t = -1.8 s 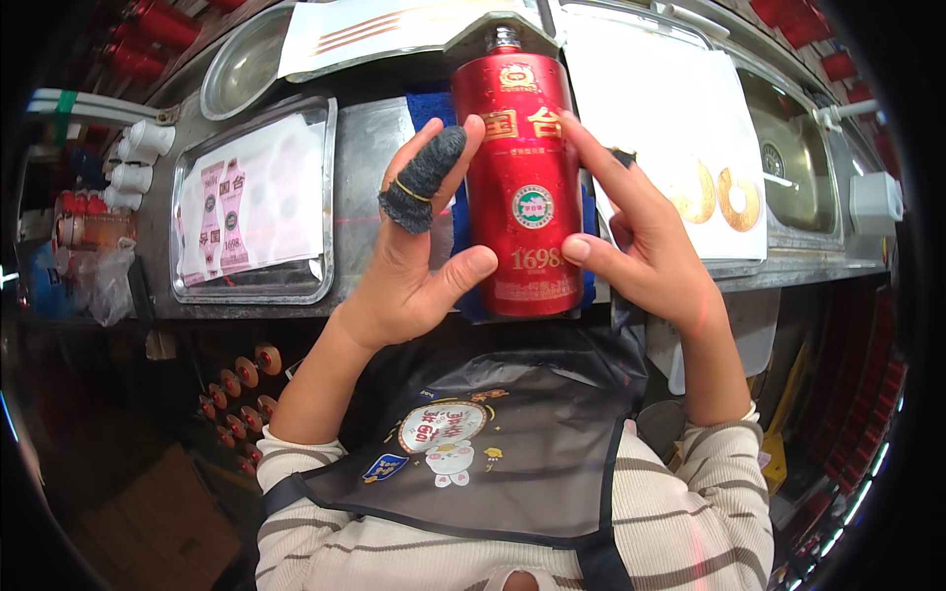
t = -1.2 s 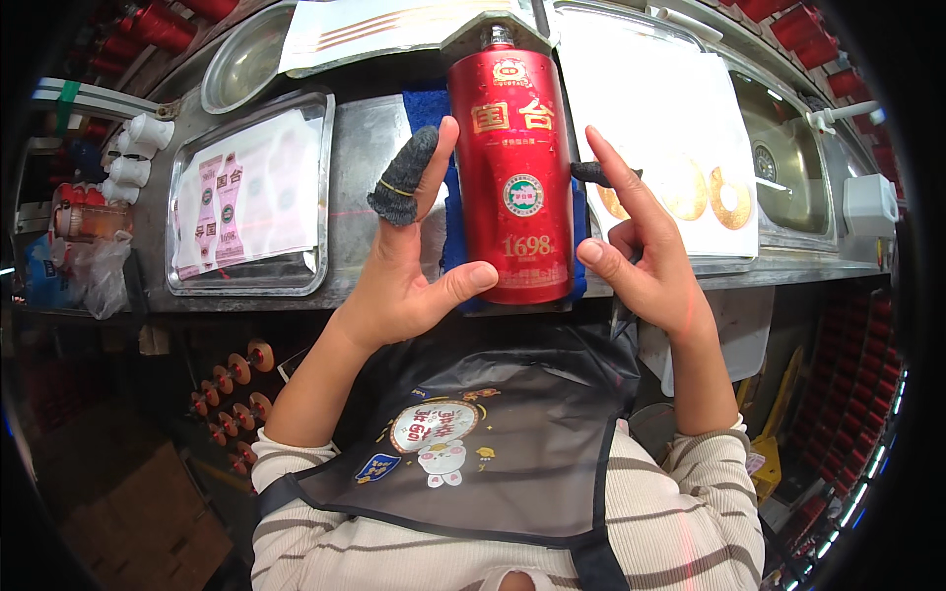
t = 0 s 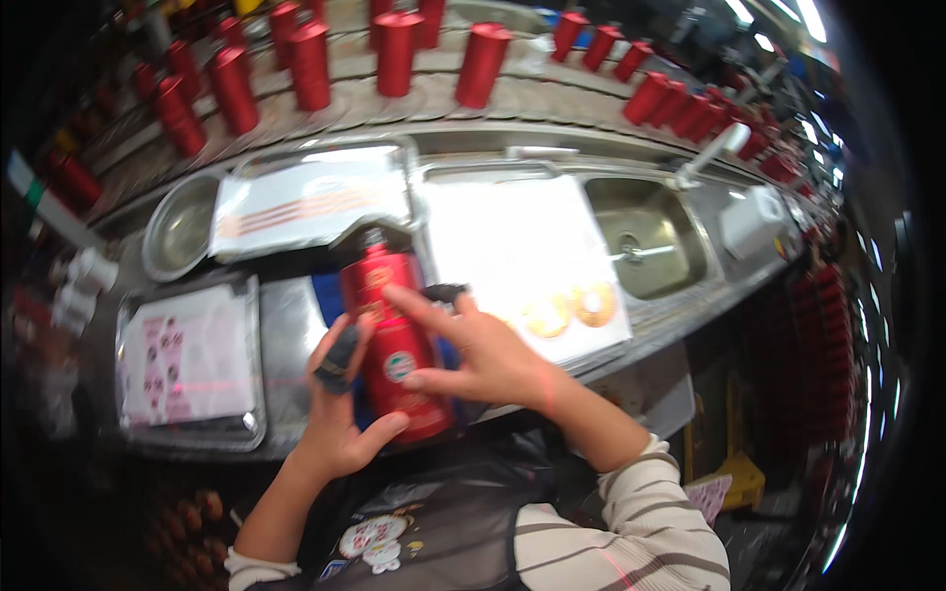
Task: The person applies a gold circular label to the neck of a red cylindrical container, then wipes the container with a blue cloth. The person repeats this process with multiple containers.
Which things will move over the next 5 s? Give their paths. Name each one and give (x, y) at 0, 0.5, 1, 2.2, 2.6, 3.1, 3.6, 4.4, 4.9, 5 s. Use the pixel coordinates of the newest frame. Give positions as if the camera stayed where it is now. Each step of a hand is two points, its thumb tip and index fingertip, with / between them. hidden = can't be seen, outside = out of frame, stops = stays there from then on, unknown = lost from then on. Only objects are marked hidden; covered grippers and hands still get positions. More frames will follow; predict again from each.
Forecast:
dark blue squeegee card: (468, 379) (475, 304) (359, 230) (419, 449) (484, 399) (461, 405) (468, 327) (475, 307) (491, 332) (462, 319)
left hand: (404, 422)/(361, 323) (396, 425)/(334, 331) (406, 431)/(344, 339) (377, 421)/(341, 356) (401, 413)/(346, 352) (417, 458)/(398, 420) (398, 418)/(385, 378) (377, 311)/(362, 291) (427, 404)/(415, 376) (427, 449)/(419, 407)
right hand: (414, 386)/(397, 288) (481, 286)/(471, 264) (375, 245)/(362, 214) (439, 432)/(419, 427) (475, 388)/(488, 374) (457, 399)/(475, 388) (460, 312)/(473, 306) (471, 293)/(483, 289) (486, 319)/(498, 308) (456, 311)/(470, 296)

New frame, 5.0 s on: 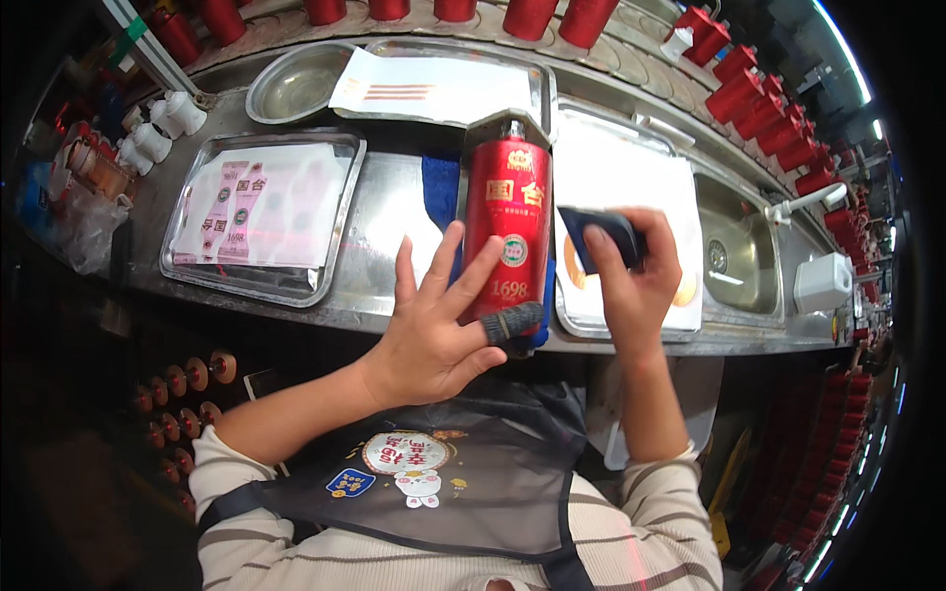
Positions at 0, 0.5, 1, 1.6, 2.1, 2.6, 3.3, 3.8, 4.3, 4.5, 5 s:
dark blue squeegee card: (594, 236) (521, 354) (557, 335) (587, 299) (600, 289) (613, 294) (665, 178) (627, 299) (586, 386) (583, 389) (577, 387)
thin gold decal strip: hidden hidden hidden hidden hidden (431, 102) (604, 77) (505, 335) (512, 324) (507, 326) (503, 324)
left hand: (507, 357)/(509, 314) (473, 309)/(465, 264) (489, 354)/(488, 294) (355, 83)/(327, 81) (342, 96)/(327, 76) (331, 76)/(335, 68) (612, 31)/outside (444, 328)/(419, 265) (459, 313)/(440, 261) (454, 314)/(433, 262) (450, 312)/(431, 262)
right hand: (591, 227)/(608, 218) (531, 376)/(520, 360) (558, 324)/(567, 320) (593, 287)/(596, 272) (608, 276)/(605, 260) (621, 280)/(617, 262) (613, 107)/(602, 113) (567, 337)/(573, 343) (567, 318)/(571, 329) (563, 322)/(568, 333) (556, 322)/(563, 331)

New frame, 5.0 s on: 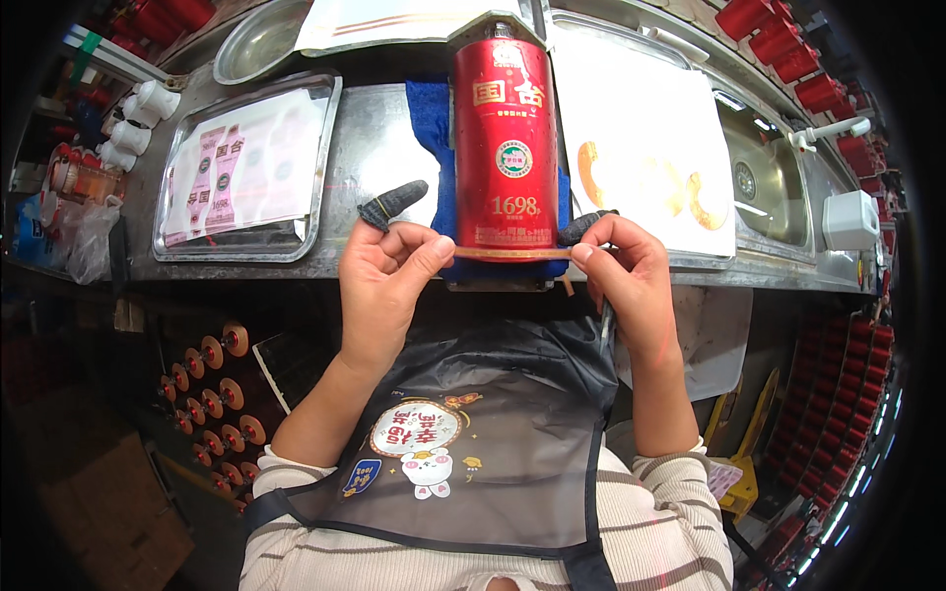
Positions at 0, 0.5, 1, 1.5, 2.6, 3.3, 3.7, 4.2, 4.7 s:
dark blue squeegee card: (605, 325) (598, 320) (595, 324) (601, 321) (588, 335) (583, 332) (587, 328) (594, 326) (601, 326)
thin gold decal strip: (510, 254) (510, 257) (510, 258) (510, 262) (517, 264) (520, 265) (526, 264) (532, 257) (515, 247)
left hand: (446, 244)/(419, 191) (450, 243)/(426, 201) (454, 246)/(429, 201) (426, 235)/(411, 187) (500, 256)/(458, 172) (505, 270)/(461, 185) (516, 267)/(484, 196) (474, 238)/(472, 186) (524, 322)/(507, 276)
right hand: (574, 248)/(583, 258) (567, 249)/(577, 259) (564, 251)/(574, 258) (577, 241)/(570, 245) (549, 255)/(560, 231) (550, 252)/(569, 226) (554, 250)/(576, 222) (567, 242)/(581, 219) (573, 238)/(588, 218)

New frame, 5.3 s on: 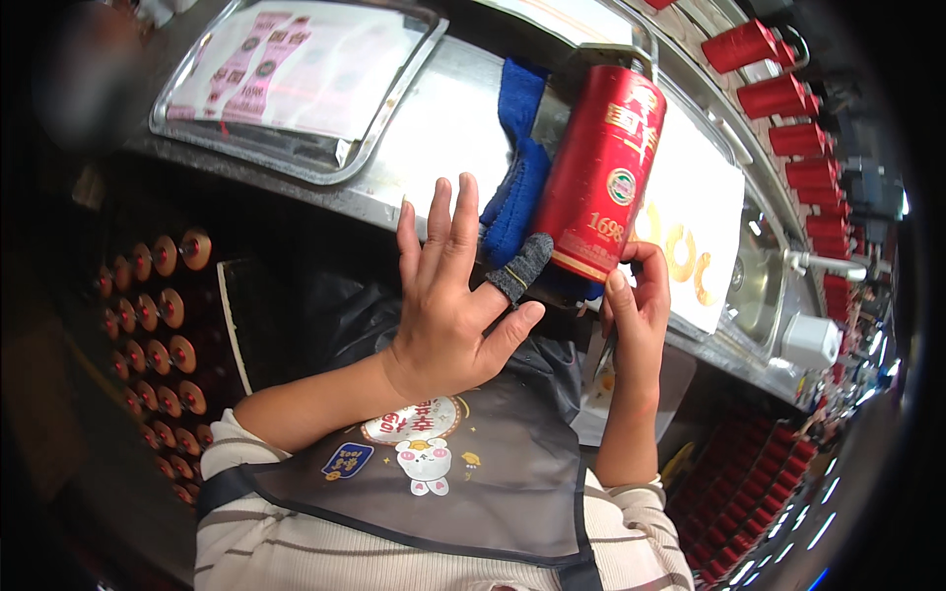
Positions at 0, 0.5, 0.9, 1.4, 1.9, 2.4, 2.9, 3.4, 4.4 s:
red cylindrical bottle: (603, 170) (603, 170) (620, 132) (589, 93) (620, 124) (625, 158) (595, 166) (591, 165) (586, 166)
left hand: (534, 309)/(484, 304) (566, 319)/(567, 281) (613, 275)/(602, 260) (612, 224)/(606, 201) (607, 233)/(604, 174) (595, 257)/(605, 206) (513, 291)/(512, 255) (504, 289)/(525, 254) (506, 281)/(521, 230)
right hand: (608, 267)/(622, 252) (606, 267)/(613, 249) (618, 268)/(633, 231) (549, 201)/(547, 178) (560, 203)/(560, 188) (639, 242)/(641, 239) (605, 293)/(612, 299) (608, 282)/(615, 288) (610, 297)/(614, 298)

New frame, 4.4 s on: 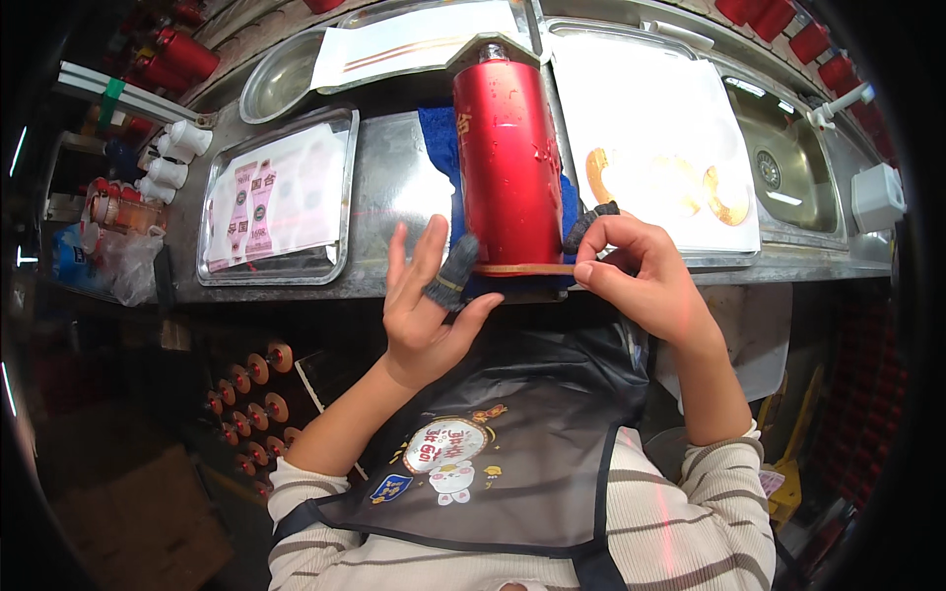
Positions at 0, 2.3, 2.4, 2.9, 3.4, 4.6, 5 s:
red cylindrical bottle: (508, 165) (520, 124) (521, 122) (536, 119) (528, 125) (508, 163) (508, 166)
left hand: (490, 299)/(473, 253) (572, 246)/(556, 194) (567, 249)/(555, 188) (537, 242)/(520, 240) (562, 251)/(548, 225) (483, 303)/(472, 273) (486, 303)/(481, 269)
right hand: (581, 273)/(590, 272) (594, 217)/(589, 203) (596, 215)/(592, 200) (606, 219)/(597, 183) (572, 207)/(575, 196) (584, 257)/(592, 262) (590, 256)/(596, 264)

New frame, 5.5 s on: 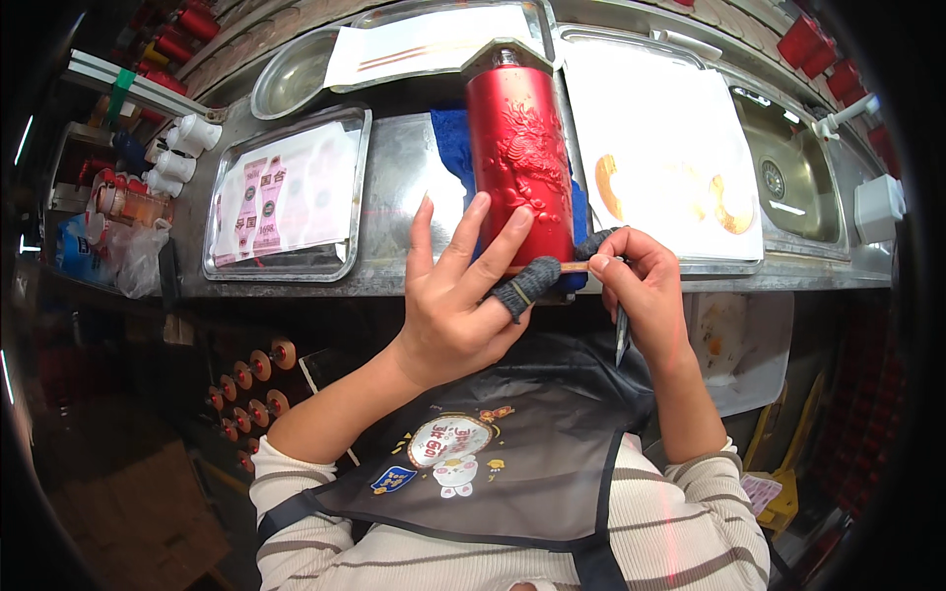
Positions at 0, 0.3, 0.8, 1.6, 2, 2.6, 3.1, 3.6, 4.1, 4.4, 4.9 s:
dark blue squeegee card: (621, 334) (619, 331) (617, 339) (614, 343) (600, 349) (582, 355) (568, 350) (553, 344) (571, 340) (608, 358) (578, 350)
thin gold decal strip: (569, 267) (560, 269) (539, 273) (540, 272) (521, 275) (548, 274) (542, 276) (530, 274) stops
left hand: (514, 297)/(534, 272) (547, 272)/(551, 224) (497, 304)/(489, 268) (535, 283)/(526, 229) (499, 304)/(496, 270) (541, 274)/(543, 226) (493, 310)/(480, 267) (492, 295)/(501, 266) (517, 291)/(527, 272) (547, 300)/(553, 272) (537, 269)/(480, 191)
right hand: (595, 254)/(598, 265) (588, 253)/(585, 262) (589, 259)/(590, 271) (592, 251)/(579, 273) (535, 264)/(579, 239) (578, 272)/(575, 238) (513, 272)/(570, 207) (541, 262)/(565, 213) (574, 261)/(575, 216) (610, 290)/(606, 262) (568, 316)/(569, 292)

